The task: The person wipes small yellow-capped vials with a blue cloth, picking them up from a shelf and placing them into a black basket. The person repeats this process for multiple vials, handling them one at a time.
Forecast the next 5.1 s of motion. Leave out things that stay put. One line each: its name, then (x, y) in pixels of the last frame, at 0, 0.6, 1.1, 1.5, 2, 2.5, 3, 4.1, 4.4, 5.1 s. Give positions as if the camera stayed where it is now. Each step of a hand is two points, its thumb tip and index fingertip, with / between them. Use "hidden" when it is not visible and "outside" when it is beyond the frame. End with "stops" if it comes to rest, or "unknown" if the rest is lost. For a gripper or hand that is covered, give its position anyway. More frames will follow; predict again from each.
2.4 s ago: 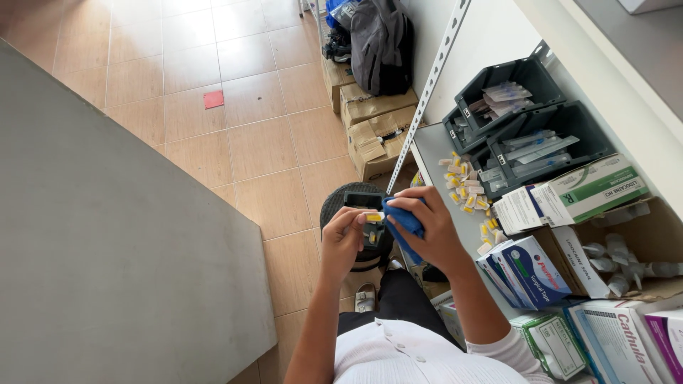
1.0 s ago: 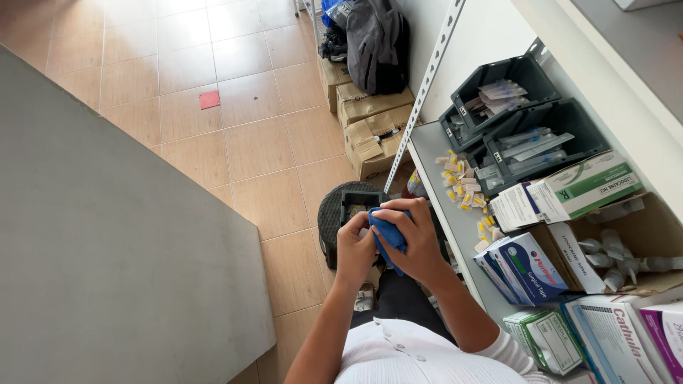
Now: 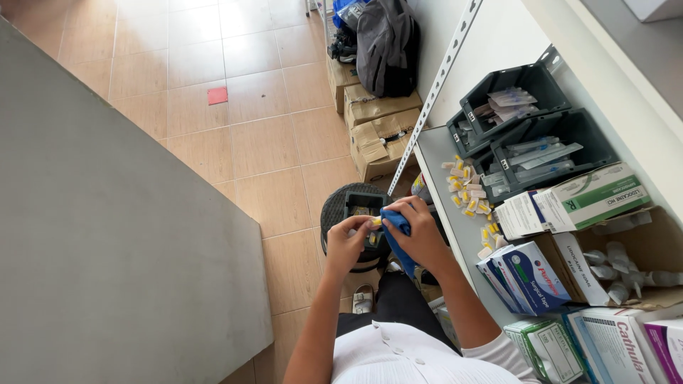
blue cloth: (396, 233) (402, 242) (395, 244) (391, 244) (389, 241) (380, 234) (392, 229) stops
small yellow-capped vial: (375, 223) (360, 215) hidden hidden hidden hidden hidden hidden hidden hidden
left hand: (370, 221)/(373, 220) (357, 214)/(359, 211) (373, 215)/(382, 205) (356, 211)/(376, 206) (362, 216)/(372, 206) (359, 212)/(366, 212) (378, 223)/(387, 217) (364, 215)/(371, 211) stops
right hand: (385, 223)/(387, 210) (392, 229)/(394, 216) (384, 234)/(386, 219) (381, 232)/(382, 218) (379, 232)/(381, 217) (367, 239)/(377, 214) (383, 222)/(393, 201) (382, 228)/(387, 207) (385, 225)/(390, 206) (388, 220)/(399, 203)

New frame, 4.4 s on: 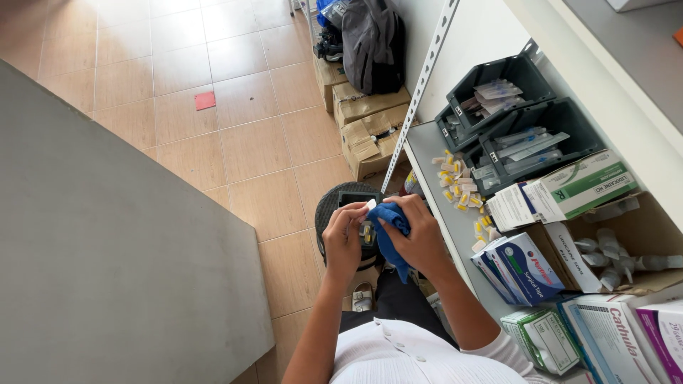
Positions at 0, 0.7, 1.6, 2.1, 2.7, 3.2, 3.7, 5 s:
blue cloth: (390, 228) (390, 230) (396, 235) (398, 234) (395, 239) (398, 237) (396, 232) (410, 224)
small yellow-capped vial: (369, 206) (365, 215) (367, 221) (370, 220) (372, 217) (374, 213) (377, 208) (384, 212)
left hand: (357, 214)/(365, 209) (359, 214)/(364, 211) (361, 221)/(364, 218) (364, 220)/(367, 217) (372, 223)/(377, 208) (378, 223)/(383, 208) (375, 215)/(380, 203) (388, 211)/(391, 208)
right hand: (380, 222)/(385, 202) (383, 216)/(393, 199) (388, 231)/(394, 205) (387, 232)/(396, 207) (385, 235)/(392, 209) (389, 240)/(394, 211) (387, 234)/(393, 207) (400, 221)/(409, 199)

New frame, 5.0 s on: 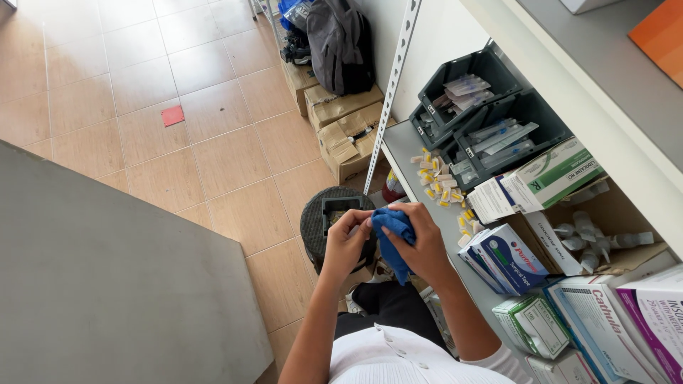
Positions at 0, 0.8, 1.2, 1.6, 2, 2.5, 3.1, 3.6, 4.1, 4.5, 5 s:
blue cloth: (394, 234) (378, 235) (388, 224) (387, 231) (395, 228) (392, 233) (382, 229) (393, 227) (383, 227) (369, 231) (375, 237)
small yellow-capped vial: (368, 222) (367, 218) (366, 216) (368, 217) (369, 217) (367, 221) (354, 215) (346, 211) hidden hidden hidden
left hand: (371, 221)/(375, 217) (354, 215)/(358, 217) (360, 218)/(364, 218) (366, 217)/(372, 216) (362, 218)/(366, 218) (363, 219)/(369, 221) (363, 217)/(367, 218) (341, 207)/(341, 207) (360, 218)/(367, 205) (351, 212)/(356, 196) (360, 222)/(349, 196)
right hand: (383, 231)/(390, 208) (373, 231)/(383, 207) (381, 228)/(391, 203) (378, 233)/(392, 207) (390, 220)/(400, 202) (383, 223)/(397, 205) (372, 221)/(383, 201) (383, 220)/(393, 201) (375, 220)/(383, 201) (360, 226)/(365, 202) (366, 224)/(370, 205)

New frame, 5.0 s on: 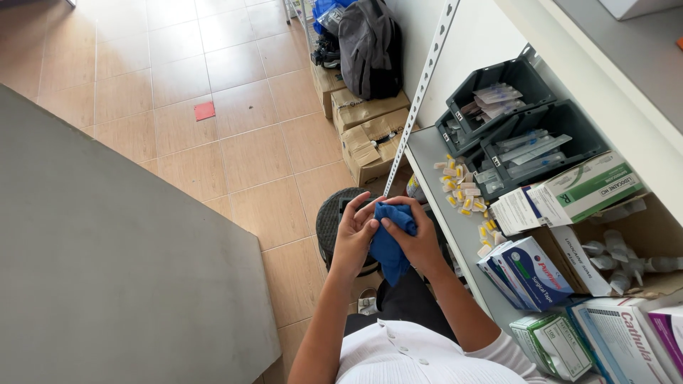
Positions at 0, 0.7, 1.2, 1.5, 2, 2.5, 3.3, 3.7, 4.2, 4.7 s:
blue cloth: (393, 235) (395, 231) (396, 228) (397, 224) (394, 230) (397, 232) (392, 234) (391, 241) (402, 224) (397, 231)
left hand: (378, 218)/(369, 193) (365, 216)/(367, 202) (377, 220)/(374, 207) (382, 227)/(376, 210) (377, 226)/(370, 209) (375, 224)/(369, 208) (371, 224)/(374, 213) (355, 215)/(358, 203) (371, 225)/(375, 214) (378, 227)/(382, 217)
right hand: (385, 221)/(390, 203) (391, 220)/(401, 200) (387, 224)/(398, 201) (388, 220)/(397, 198) (384, 228)/(396, 207) (386, 226)/(400, 204) (379, 233)/(389, 211) (377, 241)/(385, 219) (390, 221)/(399, 200) (387, 223)/(397, 203)

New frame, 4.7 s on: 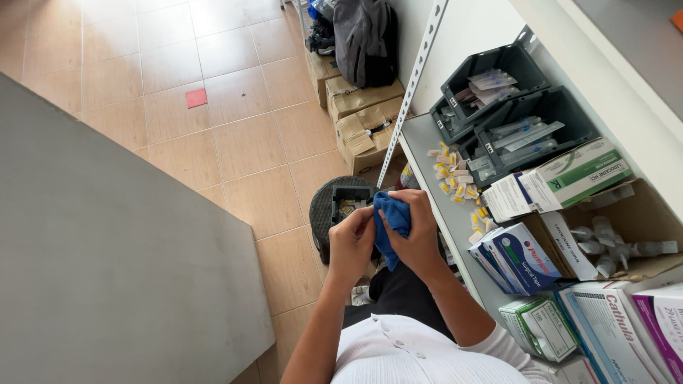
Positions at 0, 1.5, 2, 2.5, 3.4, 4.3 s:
blue cloth: (392, 221) (405, 223) (444, 229) (472, 256) (494, 283) (484, 279)
small yellow-capped vial: hidden (372, 230) (347, 203) hidden hidden hidden
left hand: (373, 217)/(376, 207) (372, 224)/(381, 220) (349, 201)/(343, 193) (436, 218)/(440, 200) (469, 248)/(489, 233) (472, 244)/(489, 237)
right hand: (382, 213)/(391, 193) (396, 212)/(404, 197) (440, 214)/(452, 204) (466, 245)/(480, 235) (489, 271)/(504, 263) (477, 269)/(490, 259)

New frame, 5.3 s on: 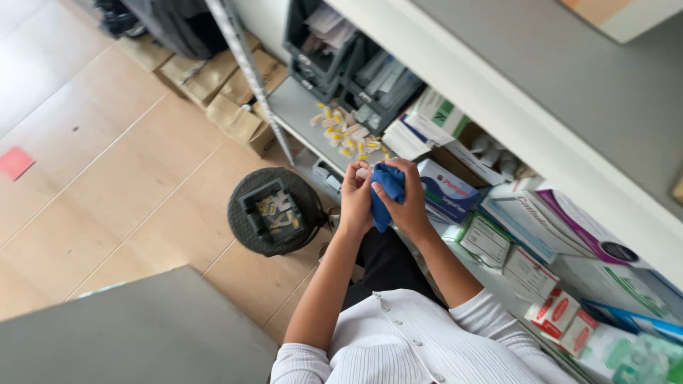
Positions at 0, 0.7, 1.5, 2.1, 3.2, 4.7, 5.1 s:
blue cloth: (387, 190) (286, 248) (298, 259) (333, 231) (286, 277) (291, 251) (292, 239)
small yellow-capped vial: (363, 173) (260, 241) (282, 230) (293, 232) (245, 322) stops
small yellow-capped vial: hidden hidden hidden hidden (265, 258) hidden (276, 238)
left hand: (374, 173)/(369, 169) (259, 234)/(260, 235) (269, 236)/(281, 244) (275, 223)/(290, 223) (265, 255)/(268, 241) (274, 222)/(295, 209) (270, 243)/(274, 227)
right hand: (376, 184)/(387, 164) (274, 257)/(273, 228) (297, 258)/(287, 253) (319, 226)/(326, 208) (273, 277)/(268, 261) (281, 249)/(277, 234) (279, 233)/(278, 219)

